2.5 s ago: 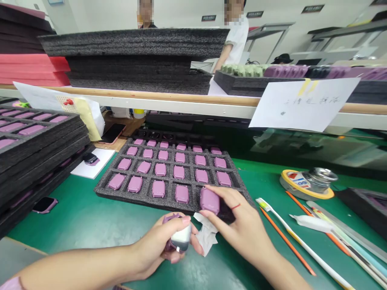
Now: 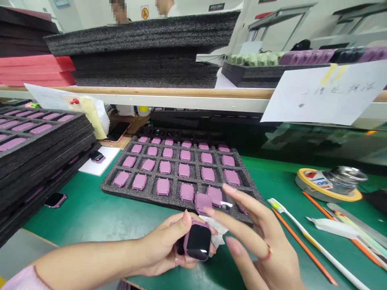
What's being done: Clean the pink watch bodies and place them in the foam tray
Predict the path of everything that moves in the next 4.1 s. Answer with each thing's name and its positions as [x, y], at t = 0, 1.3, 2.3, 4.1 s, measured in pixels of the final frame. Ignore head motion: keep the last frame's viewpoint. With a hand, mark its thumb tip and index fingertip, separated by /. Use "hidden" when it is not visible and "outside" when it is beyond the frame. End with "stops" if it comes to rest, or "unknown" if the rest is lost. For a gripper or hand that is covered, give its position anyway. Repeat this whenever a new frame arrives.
pink watch body: [198, 241] [194, 237] [205, 200] [204, 202]
pink watch body: [180, 244] [178, 232] [192, 247] [197, 234]
left hand: [193, 208]/[209, 233] [192, 210]/[199, 230] [207, 219]/[206, 247] [193, 205]/[213, 224]
right hand: [226, 236]/[206, 214] [191, 266]/[191, 222] [209, 208]/[209, 186] [209, 257]/[192, 245]

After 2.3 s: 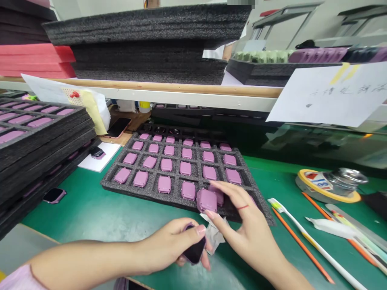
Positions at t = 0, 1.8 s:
pink watch body: [195, 246] [200, 233]
left hand: [211, 218]/[208, 245] [197, 204]/[216, 223]
right hand: [211, 207]/[212, 185] [212, 256]/[197, 244]

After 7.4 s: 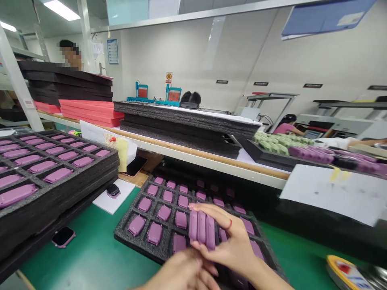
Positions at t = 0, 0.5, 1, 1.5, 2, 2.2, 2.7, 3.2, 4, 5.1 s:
stack of pink watch bodies: [203, 230] [245, 277] [257, 272] [246, 269] [247, 280] [252, 288] [261, 278] [256, 279] [252, 282] outside
left hand: [201, 240]/[220, 264] [236, 254]/[238, 258] [236, 219]/[253, 262] outside/[262, 283] outside/[264, 269] outside/[281, 278] outside/[239, 225] outside/[265, 275] outside/[256, 273] outside/[271, 278]
right hand: [191, 236]/[191, 208] [223, 280]/[223, 240] [235, 273]/[240, 239] [233, 271]/[248, 222] [285, 255]/[242, 216] [279, 270]/[230, 218] [235, 289]/[254, 224] outside/[245, 236] [232, 282]/[259, 227] [302, 279]/[254, 219]

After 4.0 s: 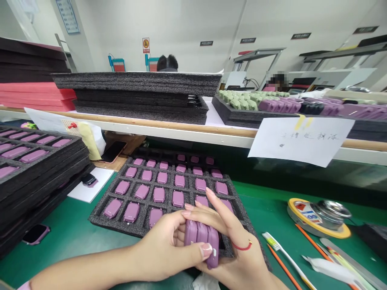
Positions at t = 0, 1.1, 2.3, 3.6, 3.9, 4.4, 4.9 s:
stack of pink watch bodies: [201, 242] [197, 251] [188, 231] [186, 238] [178, 225] [167, 208] [179, 221]
pink watch body: hidden hidden hidden hidden [201, 242] [203, 209] [198, 209]
left hand: [218, 247]/[212, 231] [223, 282]/[218, 235] [193, 207]/[207, 222] [192, 217]/[197, 229] [193, 212]/[190, 223] [181, 194]/[178, 203] [178, 190]/[191, 217]
right hand: [188, 244]/[207, 192] [240, 231]/[210, 184] [198, 236]/[204, 244] [184, 268]/[187, 215] [194, 247]/[195, 224] [201, 217]/[200, 195] [196, 223]/[195, 210]

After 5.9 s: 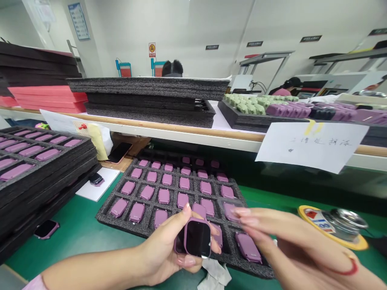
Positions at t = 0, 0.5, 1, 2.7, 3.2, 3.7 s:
stack of pink watch bodies: [195, 238] [193, 238] [179, 233] [197, 236] [198, 237] [198, 241]
pink watch body: hidden hidden [198, 239] [217, 238] [217, 238] hidden
clear protective film: hidden hidden hidden [214, 227] [221, 215] hidden
left hand: [194, 203]/[213, 235] [195, 206]/[203, 236] [197, 204]/[194, 224] [194, 201]/[208, 223] [192, 202]/[213, 228] [196, 210]/[207, 234]
right hand: [245, 226]/[241, 224] [191, 272]/[192, 228] [205, 243]/[200, 214] [222, 221]/[225, 231] [239, 237]/[232, 231] [192, 264]/[194, 221]

